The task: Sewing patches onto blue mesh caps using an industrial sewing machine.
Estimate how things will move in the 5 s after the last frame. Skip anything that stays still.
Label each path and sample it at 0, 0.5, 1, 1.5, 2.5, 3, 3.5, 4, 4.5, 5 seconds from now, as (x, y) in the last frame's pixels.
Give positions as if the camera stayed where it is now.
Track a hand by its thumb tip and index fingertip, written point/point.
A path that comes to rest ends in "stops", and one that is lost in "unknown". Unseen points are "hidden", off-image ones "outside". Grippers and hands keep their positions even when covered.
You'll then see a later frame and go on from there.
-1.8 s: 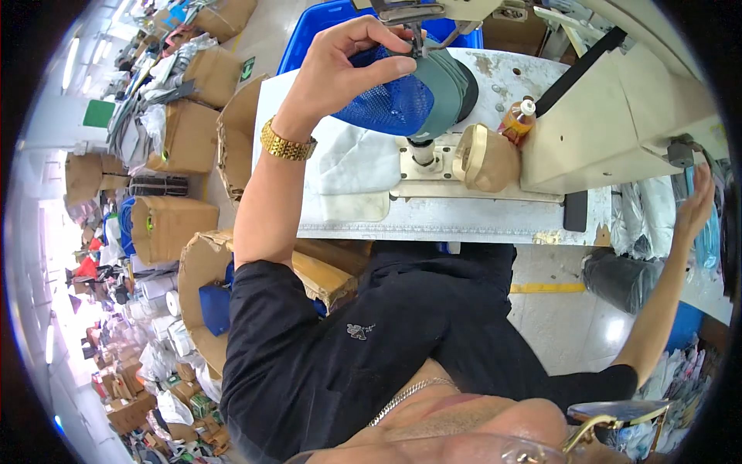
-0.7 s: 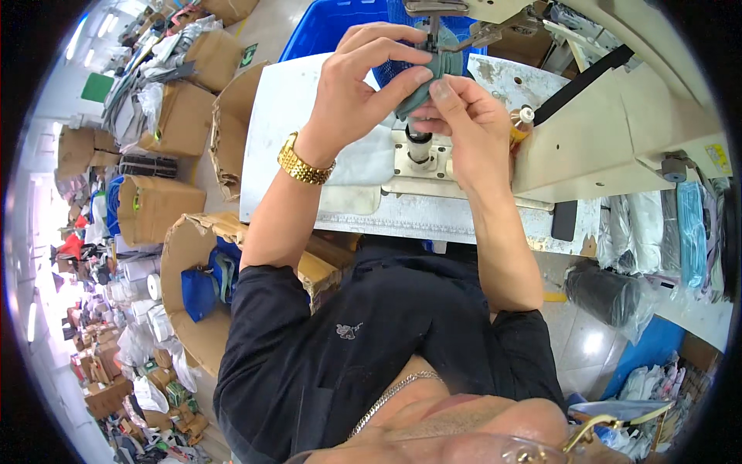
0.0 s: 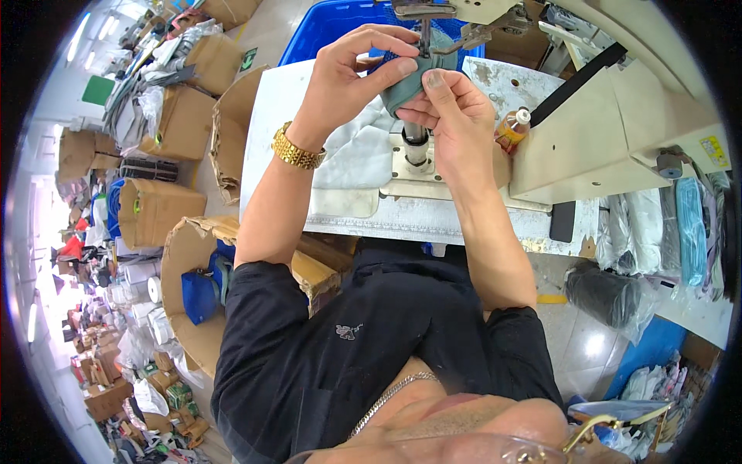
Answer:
blue mesh cap with grey-green trim: (406, 72) (401, 70) (398, 73) (395, 80) (391, 96) (382, 127) (386, 127) (385, 105) (382, 101) (378, 96)
left hand: (409, 67)/(413, 52) (411, 60)/(411, 48) (414, 55)/(410, 46) (413, 51)/(403, 46) (408, 70)/(412, 56) (414, 73)/(413, 53) (419, 85)/(419, 54) (409, 90)/(417, 58) (409, 92)/(412, 60) (401, 103)/(415, 65)
right hand: (435, 72)/(422, 75) (427, 75)/(423, 76) (431, 67)/(429, 71) (420, 78)/(420, 79) (405, 112)/(405, 95) (411, 132)/(409, 105) (420, 121)/(416, 92) (419, 109)/(415, 81) (422, 98)/(414, 81) (426, 96)/(414, 85)

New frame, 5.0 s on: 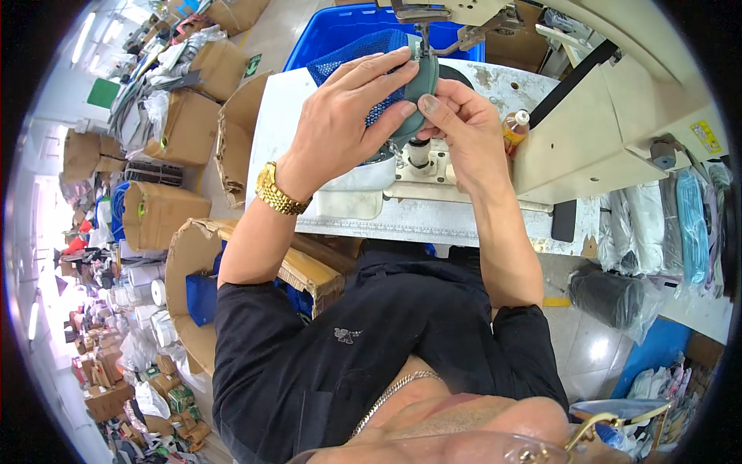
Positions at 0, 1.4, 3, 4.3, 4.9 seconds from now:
blue mesh cap with grey-green trim: (380, 99) (376, 105) (399, 138) (407, 127) (397, 119)
left hand: (402, 104)/(415, 68) (411, 71)/(411, 42) (414, 59)/(417, 39) (450, 91)/(417, 38) (438, 81)/(433, 51)
right hand: (426, 98)/(415, 87) (431, 74)/(421, 74) (439, 70)/(435, 71) (453, 50)/(443, 48) (576, 93)/(573, 61)

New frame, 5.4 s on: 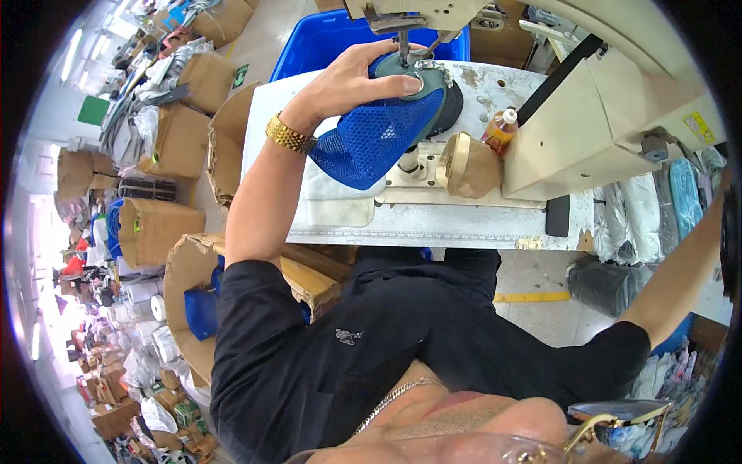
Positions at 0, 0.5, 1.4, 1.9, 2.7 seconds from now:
blue mesh cap with grey-green trim: (380, 125) (384, 122) (399, 118) (396, 117) (392, 113)
left hand: (421, 87)/(424, 52) (397, 84)/(397, 54) (407, 92)/(373, 74) (391, 77)/(383, 60) (394, 71)/(389, 54)

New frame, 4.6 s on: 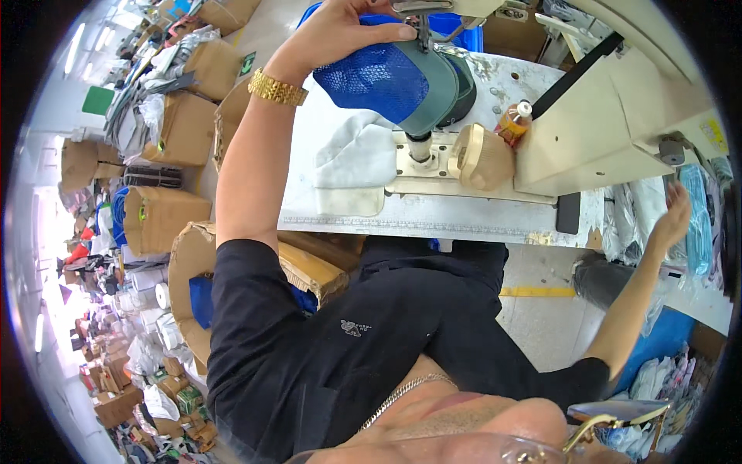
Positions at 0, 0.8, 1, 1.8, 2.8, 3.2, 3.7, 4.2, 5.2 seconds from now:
blue mesh cap with grey-green trim: (392, 79) (412, 69) (413, 64) (404, 60) (395, 83) (378, 103) (373, 112) (369, 103) (359, 78)
left hand: (417, 28)/(421, 5) (415, 80)/(413, 59) (415, 76)/(414, 53) (413, 59)/(413, 44) (411, 56)/(401, 44) (411, 74)/(412, 54) (412, 77)/(412, 47) (415, 94)/(414, 59) (406, 98)/(412, 57)
right hand: (676, 190)/(673, 178) (411, 112)/(416, 116) (405, 101)/(410, 107) (400, 82)/(407, 98) (405, 99)/(414, 110) (402, 116)/(405, 116) (417, 103)/(416, 104) (416, 119)/(415, 90) (425, 94)/(418, 82)

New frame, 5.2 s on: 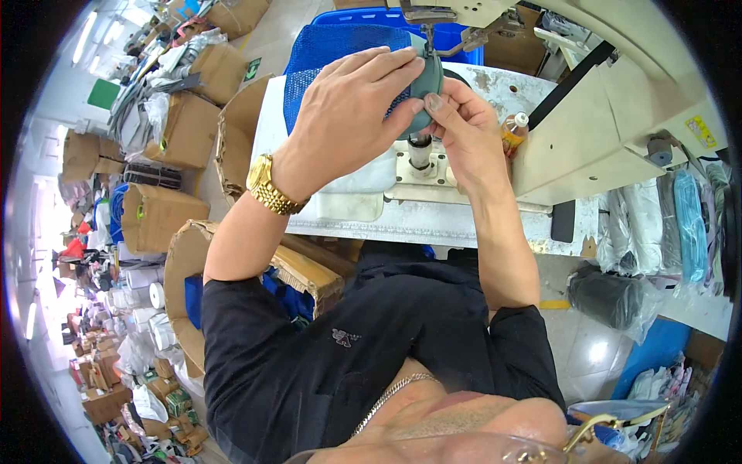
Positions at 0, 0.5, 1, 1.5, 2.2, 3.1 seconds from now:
blue mesh cap with grey-green trim: (365, 79) (379, 81) (374, 98) (367, 108) (374, 113) (385, 126)
left hand: (412, 100)/(419, 60) (414, 96)/(416, 52) (421, 79)/(416, 42) (414, 78)/(413, 39) (415, 65)/(417, 37) (414, 52)/(424, 44)
right hand: (430, 96)/(422, 85) (433, 92)/(421, 83) (438, 85)/(425, 82) (412, 97)/(405, 101) (416, 80)/(412, 98) (419, 79)/(427, 90)

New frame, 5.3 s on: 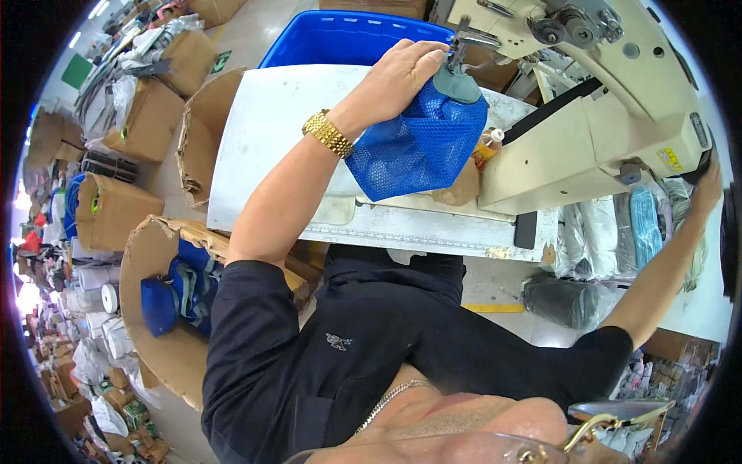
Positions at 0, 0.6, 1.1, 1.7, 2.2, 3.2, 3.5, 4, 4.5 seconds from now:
blue mesh cap with grey-green trim: (420, 137) (448, 139) (423, 213) (399, 227) (396, 235) (392, 248) (401, 248) (328, 126) hidden
left hand: (432, 60)/(439, 49) (452, 64)/(445, 52) (442, 173)/(428, 169) (399, 187)/(400, 184) (452, 41)/(458, 39) (363, 252)/(363, 242) (375, 256)/(374, 248) (321, 115)/(315, 96) (216, 236)/(216, 229)
right hand: (700, 180)/(706, 168) (708, 144)/(708, 140) (702, 123)/(701, 120) (442, 153)/(434, 135) (490, 84)/(475, 85) (437, 244)/(426, 238) (448, 244)/(431, 243) (429, 252)/(422, 242) (432, 245)/(427, 238)

